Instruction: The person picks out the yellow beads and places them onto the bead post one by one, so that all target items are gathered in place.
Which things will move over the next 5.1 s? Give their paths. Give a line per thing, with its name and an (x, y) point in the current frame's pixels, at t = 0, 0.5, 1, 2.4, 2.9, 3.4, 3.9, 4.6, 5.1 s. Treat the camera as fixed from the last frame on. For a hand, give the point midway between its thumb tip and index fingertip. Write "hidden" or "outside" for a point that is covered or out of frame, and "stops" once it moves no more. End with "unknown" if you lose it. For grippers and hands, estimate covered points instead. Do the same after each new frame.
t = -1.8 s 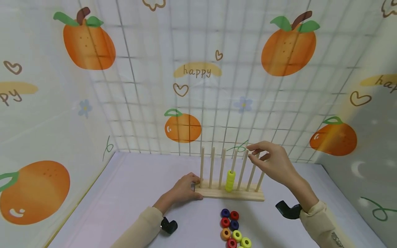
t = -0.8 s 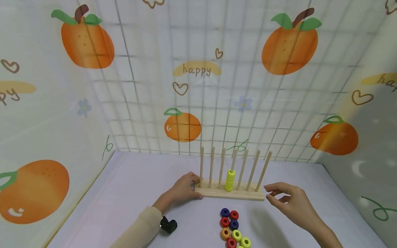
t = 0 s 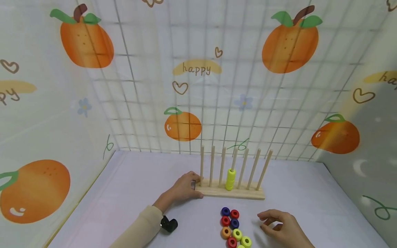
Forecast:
yellow bead: (246, 241) (246, 241) (246, 241) (252, 237) (256, 232) (259, 225) (262, 213) (268, 197) (268, 192)
right hand: (256, 221) (249, 235) (243, 240) (248, 237) (252, 232) (254, 224) (256, 213) (263, 197) (264, 192)

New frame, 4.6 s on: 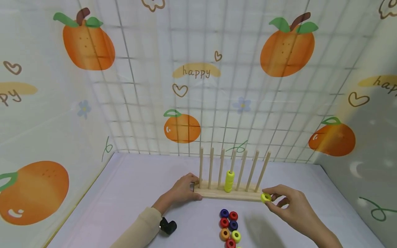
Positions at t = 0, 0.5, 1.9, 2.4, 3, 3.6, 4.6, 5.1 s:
yellow bead: (266, 198) (267, 193) (259, 174) (256, 167) (248, 157) (239, 150) (231, 170) (231, 170)
right hand: (262, 198) (263, 193) (255, 175) (252, 168) (244, 157) (235, 150) (236, 156) (240, 181)

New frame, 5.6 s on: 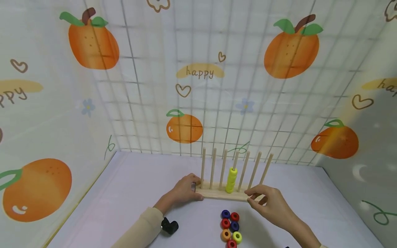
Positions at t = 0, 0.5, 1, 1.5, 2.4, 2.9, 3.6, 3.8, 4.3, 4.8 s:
yellow bead: (237, 237) (237, 237) (237, 237) (237, 237) (237, 238) (241, 236) (253, 229) (256, 226) (264, 219) (267, 213)
right hand: (245, 197) (247, 212) (241, 228) (236, 232) (234, 238) (238, 237) (248, 230) (252, 228) (259, 221) (262, 213)

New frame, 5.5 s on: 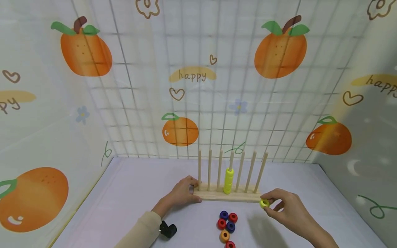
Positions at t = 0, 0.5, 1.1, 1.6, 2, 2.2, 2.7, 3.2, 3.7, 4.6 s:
yellow bead: (264, 203) (265, 200) (263, 194) (261, 190) (261, 186) (260, 183) (258, 177) (253, 172) (251, 168) (240, 162)
right hand: (261, 203) (261, 200) (259, 194) (257, 191) (257, 187) (256, 184) (254, 179) (250, 173) (247, 170) (235, 164)

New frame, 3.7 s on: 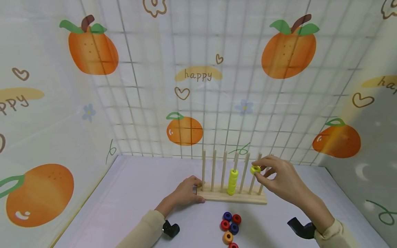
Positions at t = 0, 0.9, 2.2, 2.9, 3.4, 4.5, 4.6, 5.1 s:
yellow bead: (256, 169) (245, 163) (240, 150) (235, 168) stops
right hand: (252, 171) (240, 165) (236, 151) (244, 155) (256, 172) (256, 217) (256, 221) (250, 236)

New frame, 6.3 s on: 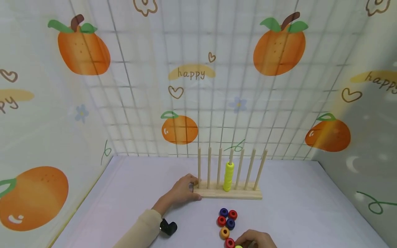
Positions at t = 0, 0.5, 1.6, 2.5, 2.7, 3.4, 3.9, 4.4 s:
yellow bead: (239, 247) (240, 247) (253, 232) (255, 215) (255, 212) (255, 200) (254, 192) (252, 183)
right hand: (235, 247) (235, 247) (248, 232) (250, 215) (250, 212) (251, 200) (250, 193) (248, 184)

